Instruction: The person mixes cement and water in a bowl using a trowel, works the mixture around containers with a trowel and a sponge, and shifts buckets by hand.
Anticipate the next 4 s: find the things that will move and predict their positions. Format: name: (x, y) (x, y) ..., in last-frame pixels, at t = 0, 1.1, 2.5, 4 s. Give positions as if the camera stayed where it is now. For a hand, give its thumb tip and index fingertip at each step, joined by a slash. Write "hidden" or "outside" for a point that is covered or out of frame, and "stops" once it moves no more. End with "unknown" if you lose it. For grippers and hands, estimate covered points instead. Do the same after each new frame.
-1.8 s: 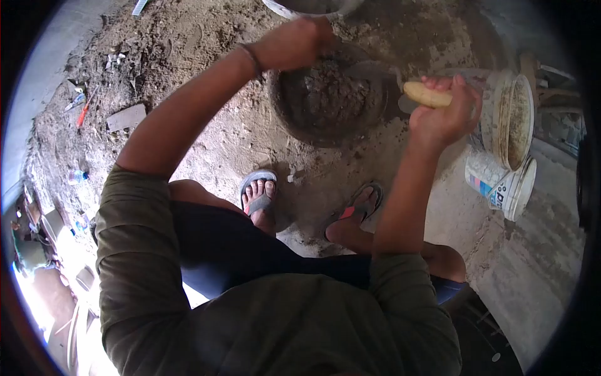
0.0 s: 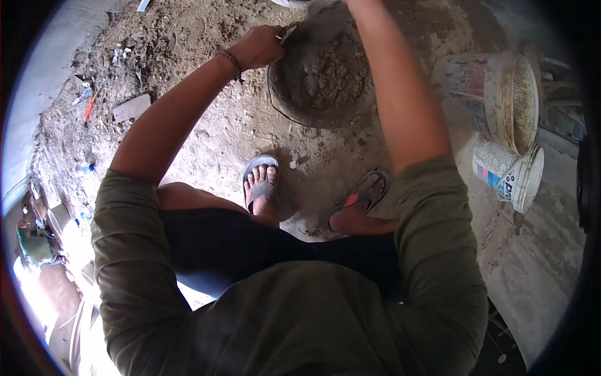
trowel with wooden handle: (329, 13) hidden (346, 42) (308, 75)
dark cement mixing bucket: (324, 70) (340, 87) (312, 79) (309, 88)
left hand: (279, 50)/(283, 33) (337, 32)/(331, 28) (279, 34)/(269, 45) (302, 39)/(296, 35)
right hand: outside (364, 41)/(361, 38) (379, 19)/(384, 23) (340, 52)/(343, 53)

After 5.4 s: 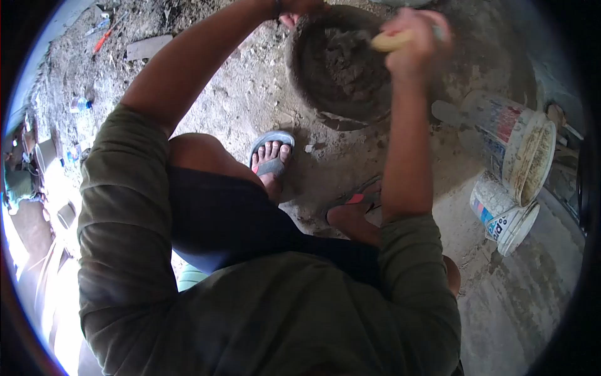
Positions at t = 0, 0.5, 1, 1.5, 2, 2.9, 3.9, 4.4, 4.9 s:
trowel with wooden handle: (372, 42) (368, 51) (369, 49) (370, 46) (388, 51) (388, 51) (388, 51) (388, 51) (368, 25)
dark cement mixing bucket: (344, 64) (341, 69) (336, 69) (330, 68) (340, 73) stops
small translucent plastic cup: (447, 113) (447, 113) (447, 113) (447, 113) (446, 112) (435, 126) (455, 106) (437, 109) (437, 109)
right hand: (400, 14)/(402, 21) (406, 39)/(404, 43) unknown

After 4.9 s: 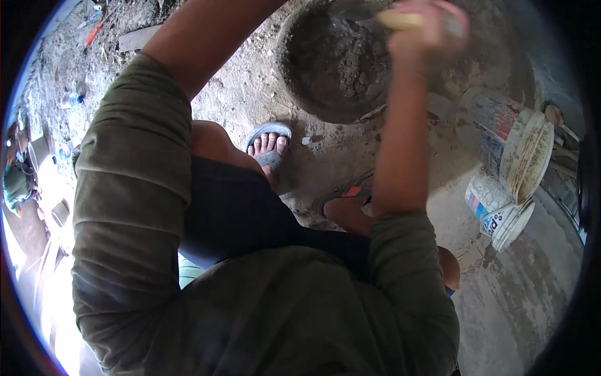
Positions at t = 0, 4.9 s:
trowel with wooden handle: (377, 17) (341, 29)
dark cement mixing bucket: (338, 62) (311, 63)
left hand: (355, 1)/outside (337, 1)/outside
right hand: (412, 3)/(425, 4) (363, 10)/(364, 12)

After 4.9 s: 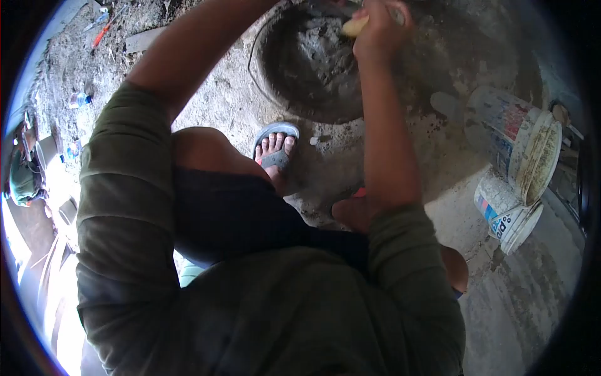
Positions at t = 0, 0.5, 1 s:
trowel with wooden handle: (346, 27) (344, 87) (376, 10)
left hand: outside (327, 4)/outside (265, 7)/(242, 17)
right hand: (367, 7)/(368, 10) (365, 70)/(374, 74) outside

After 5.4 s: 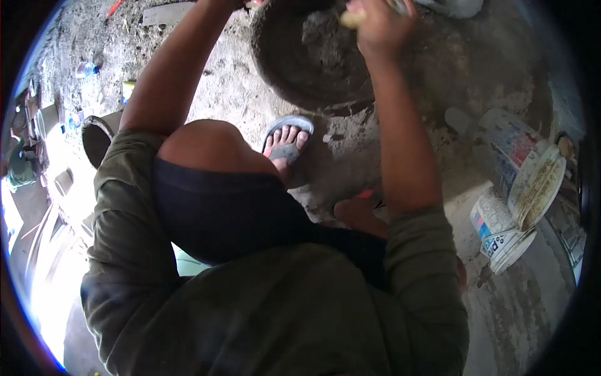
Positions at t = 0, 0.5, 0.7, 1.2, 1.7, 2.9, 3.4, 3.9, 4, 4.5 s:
trowel with wooden handle: hidden hidden hidden (381, 48) (353, 24) (381, 87) (364, 88) (389, 74) (392, 82) (371, 12)
dark cement mixing bucket: hidden hidden hidden (324, 50) (323, 49) (330, 61) (335, 60) (332, 49) (333, 51) (338, 57)

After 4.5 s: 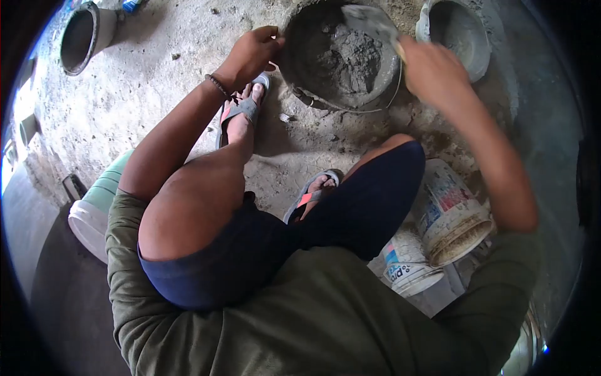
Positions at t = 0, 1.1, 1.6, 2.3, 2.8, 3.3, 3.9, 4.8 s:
trowel with wooden handle: (391, 38) (338, 78) (356, 83) (376, 90) (335, 79) (359, 86) (336, 14) (386, 37)
dark cement mixing bucket: (340, 55) (322, 62) (332, 65) (347, 69) (333, 63) (327, 54) stops
left hand: (285, 39)/(280, 33) (282, 15)/(292, 6) unknown
right hand: (413, 64)/(407, 53) (343, 103)/(341, 95) unknown

